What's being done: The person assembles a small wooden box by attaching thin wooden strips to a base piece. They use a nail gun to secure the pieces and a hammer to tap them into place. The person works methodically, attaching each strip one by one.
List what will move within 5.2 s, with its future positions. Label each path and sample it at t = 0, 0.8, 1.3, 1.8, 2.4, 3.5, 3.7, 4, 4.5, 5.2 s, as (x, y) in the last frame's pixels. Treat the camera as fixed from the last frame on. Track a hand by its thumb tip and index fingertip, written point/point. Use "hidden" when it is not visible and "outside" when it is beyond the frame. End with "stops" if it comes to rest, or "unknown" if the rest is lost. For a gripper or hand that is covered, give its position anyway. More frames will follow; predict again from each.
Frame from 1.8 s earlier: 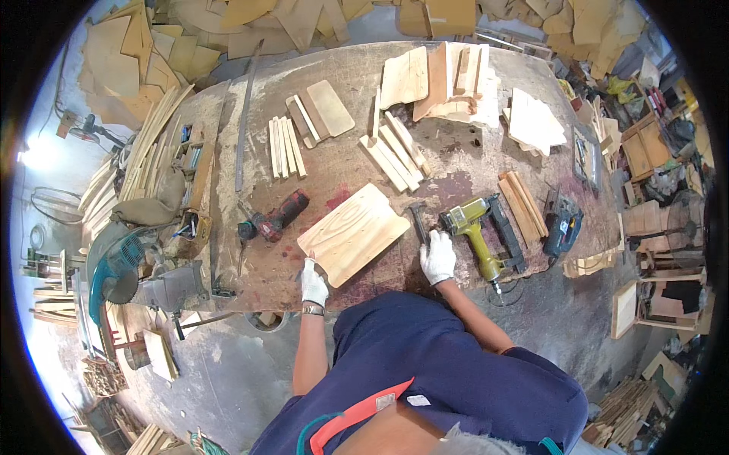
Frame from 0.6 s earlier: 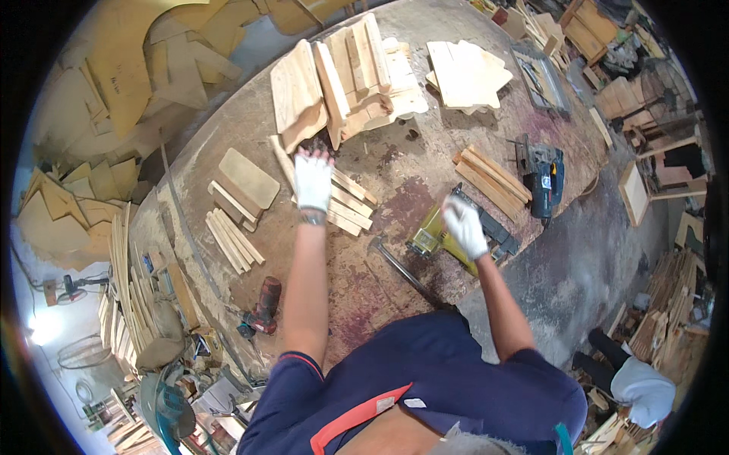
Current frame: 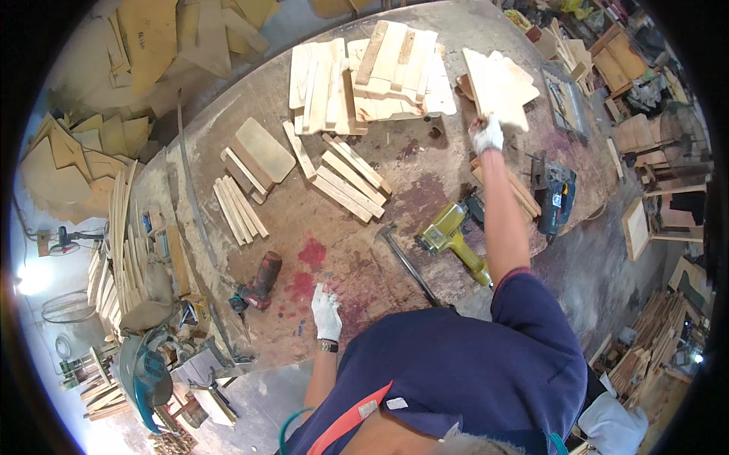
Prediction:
claw hammer: (408, 264) (408, 264) (403, 240) (375, 280) (376, 286) (465, 281) (466, 303) (458, 300) (418, 289) (362, 313)
notched wooden panel: (492, 91) (332, 303) (320, 329) (324, 327) (316, 338) (349, 346) (349, 346) (346, 347) (308, 320) (326, 334)
notched wooden panel: (492, 86) (325, 302) (315, 330) (319, 328) (312, 340) (343, 346) (344, 346) (339, 346) (298, 321) (318, 335)
left hand: (323, 285)/(328, 278) (338, 293)/(332, 291) (331, 320)/(317, 320) (334, 320)/(322, 318) (332, 329)/(320, 325) (385, 331)/(379, 329) (389, 333)/(381, 330) (378, 331)/(373, 330) (335, 326)/(319, 319) (346, 326)/(327, 318)
right hand: (491, 114)/(481, 115) (408, 300)/(412, 283) (414, 247)/(412, 240) (372, 269)/(367, 254) (367, 276)/(365, 261) (456, 278)/(459, 275) (464, 296)/(465, 293) (460, 298)/(470, 302) (417, 266)/(425, 279) (356, 303)/(374, 296)

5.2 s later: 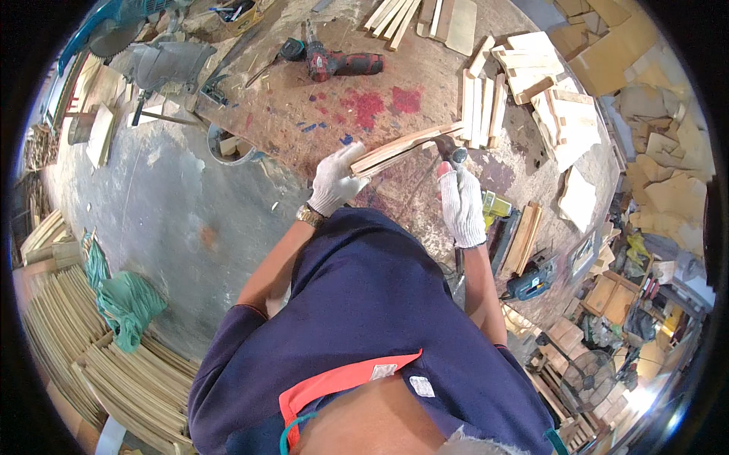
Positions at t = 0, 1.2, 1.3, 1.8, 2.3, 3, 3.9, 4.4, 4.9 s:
claw hammer: (456, 176) (460, 187) (468, 185) (410, 154) (377, 126) (457, 233) (508, 221) (461, 196) (431, 146)
notched wooden panel: (403, 152) (405, 169) (403, 168) (361, 144) (337, 125) hidden (398, 142) (381, 142) (383, 148)
notched wooden panel: (400, 144) (393, 151) (388, 144) (353, 136) (325, 112) (380, 182) (393, 129) (376, 132) (379, 139)
left hand: (368, 171)/(367, 147) (394, 194)/(395, 163) (392, 196)/(393, 160) (351, 180)/(330, 152) (338, 141)/(309, 123) (407, 246)/(407, 218) (382, 166)/(371, 141) (328, 184)/(321, 159) (336, 183)/(327, 155)
right hand: (442, 166)/(442, 179) (445, 179)/(450, 191) (460, 179)/(464, 183) (391, 152)/(403, 153) (368, 120)/(369, 133) (437, 226)/(432, 224) (504, 193)/(500, 203) (454, 183)/(450, 183) (421, 138)/(425, 146)

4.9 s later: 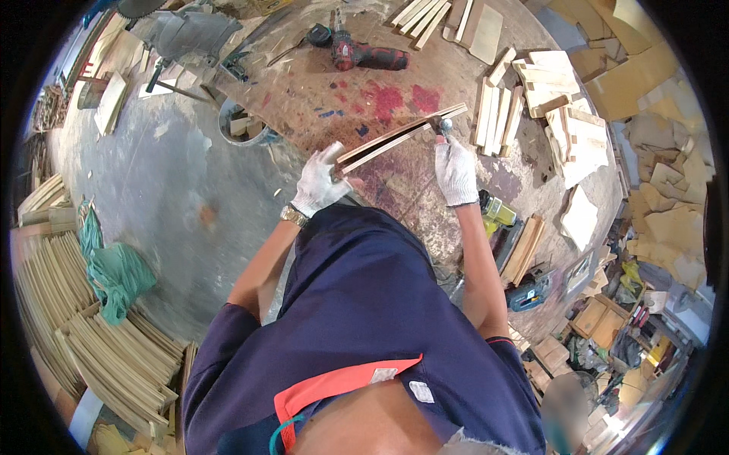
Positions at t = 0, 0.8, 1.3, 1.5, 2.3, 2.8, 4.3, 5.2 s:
claw hammer: (447, 146) (442, 163) (429, 140) (427, 137) (421, 243) (461, 208) (425, 210) (442, 206)
notched wooden panel: (399, 142) (414, 145) (401, 133) (393, 136) (411, 151) (422, 161) stops
notched wooden panel: (395, 133) (410, 138) (400, 116) (397, 113) (397, 173) (415, 141) (410, 113) (344, 90)
left hand: (347, 172)/(342, 143) (379, 153)/(372, 143) (373, 122)/(365, 116) (374, 122)/(365, 117) (389, 208)/(391, 197) (388, 164)/(390, 150) (384, 120)/(383, 111) (358, 173)/(345, 172)
right hand: (438, 137)/(440, 146) (441, 156)/(441, 157) (422, 131)/(420, 130) (420, 133)/(417, 131) (411, 239)/(419, 251) (455, 196)/(449, 207) (416, 214)/(419, 221) (441, 225)/(441, 222)

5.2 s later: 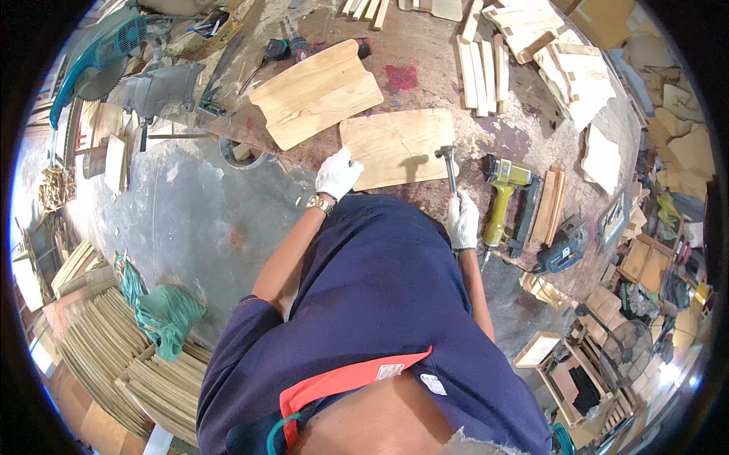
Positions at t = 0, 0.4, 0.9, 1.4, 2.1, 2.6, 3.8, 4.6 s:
claw hammer: (451, 176) (459, 148) (446, 157) (448, 161) (331, 101) (340, 105) (535, 121) (517, 127)
notched wooden panel: (396, 148) (396, 148) (396, 148) (396, 148) (396, 148) (396, 148) (396, 148) (423, 130)
notched wooden panel: (316, 93) (316, 93) (318, 95) (327, 99) (335, 81) stops
thin wooden strip: (467, 73) (467, 73) (467, 73) (467, 73) (467, 73) (467, 73) (467, 73) (463, 54)
left hand: (358, 164)/(346, 166) (317, 127)/(303, 126) (270, 120)/(279, 126) (282, 120)/(292, 125) (315, 122)/(291, 108) (315, 122)/(294, 110) (385, 106)/(375, 75) (375, 178)/(392, 152)
right hand: (454, 196)/(453, 193) (457, 166)/(460, 167) (443, 174)/(446, 181) (444, 178)/(444, 184) (353, 127)/(353, 111) (348, 118)/(357, 114) (517, 126)/(528, 120) (462, 64)/(463, 66)

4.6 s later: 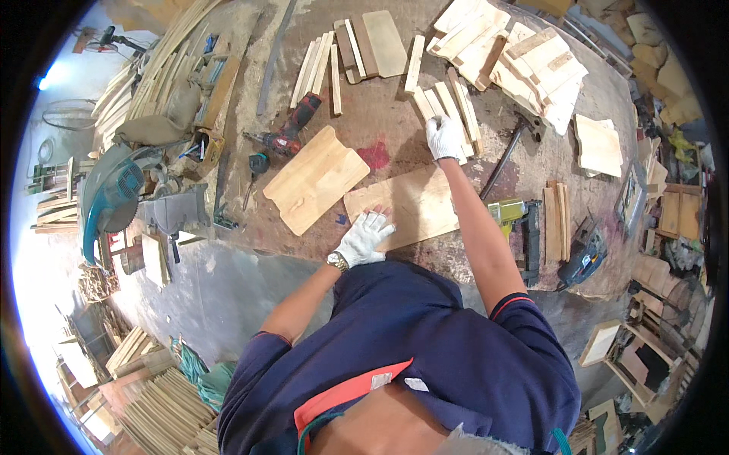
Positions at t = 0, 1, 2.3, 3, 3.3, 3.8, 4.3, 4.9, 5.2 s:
thin wooden strip: (425, 109) (391, 173) (403, 211) stops
left hand: (382, 256)/(391, 228) (344, 251)/(337, 247) (372, 240)/(369, 231) stops
right hand: (429, 117)/(432, 117) (428, 190)/(426, 181) (451, 197)/(451, 194) stops

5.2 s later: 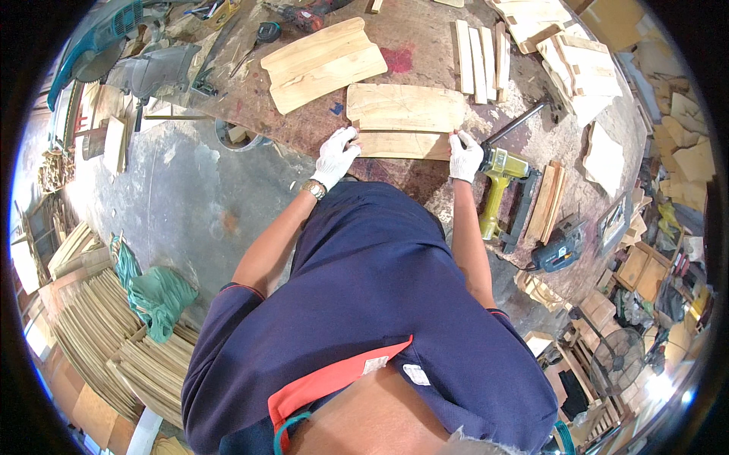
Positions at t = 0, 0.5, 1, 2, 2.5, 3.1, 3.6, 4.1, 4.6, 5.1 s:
green pneumatic nail gun: (505, 188) (505, 188) (505, 188) (505, 188) (505, 188) (517, 186) (491, 162) (481, 157) (475, 151) (456, 149)
left hand: (360, 147)/(356, 135) (360, 147)/(355, 135) (358, 146)/(354, 134) (360, 122)/(345, 135) (370, 124)/(357, 123) (376, 125)/(357, 124) (374, 127)/(358, 123) (384, 122)/(359, 120) (385, 122)/(359, 117) (372, 138)/(341, 104)
right hand: (450, 134)/(452, 132) (451, 133)/(454, 130) (451, 134)/(453, 130) (427, 157)/(428, 148) (462, 166)/(476, 158) (497, 187)/(509, 177) (484, 171)/(486, 158) (474, 169)/(473, 151) (465, 165)/(462, 153) (450, 168)/(447, 149)

